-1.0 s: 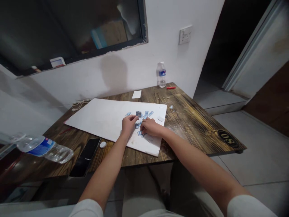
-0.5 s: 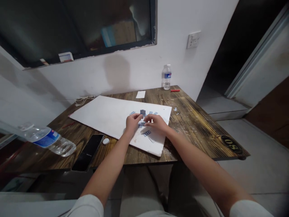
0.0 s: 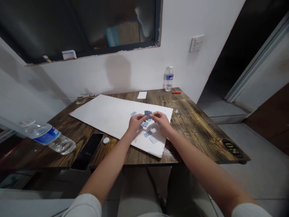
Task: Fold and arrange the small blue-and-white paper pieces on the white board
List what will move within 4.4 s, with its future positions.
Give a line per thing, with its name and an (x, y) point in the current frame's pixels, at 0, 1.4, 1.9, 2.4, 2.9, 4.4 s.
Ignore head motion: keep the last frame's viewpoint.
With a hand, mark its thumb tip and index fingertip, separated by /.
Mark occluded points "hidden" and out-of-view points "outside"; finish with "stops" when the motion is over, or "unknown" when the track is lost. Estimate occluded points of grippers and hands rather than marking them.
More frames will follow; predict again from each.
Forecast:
stack of blue-and-white paper pieces: (148, 114) (142, 113) stops
small blue-and-white paper piece: (148, 134) (148, 134) (146, 136) (147, 136) (146, 134) (145, 124)
right hand: (149, 115)/(152, 117) (148, 137)/(147, 131) (149, 137)/(147, 134) (149, 137)/(147, 134) (148, 135)/(147, 133) (146, 125)/(146, 125)

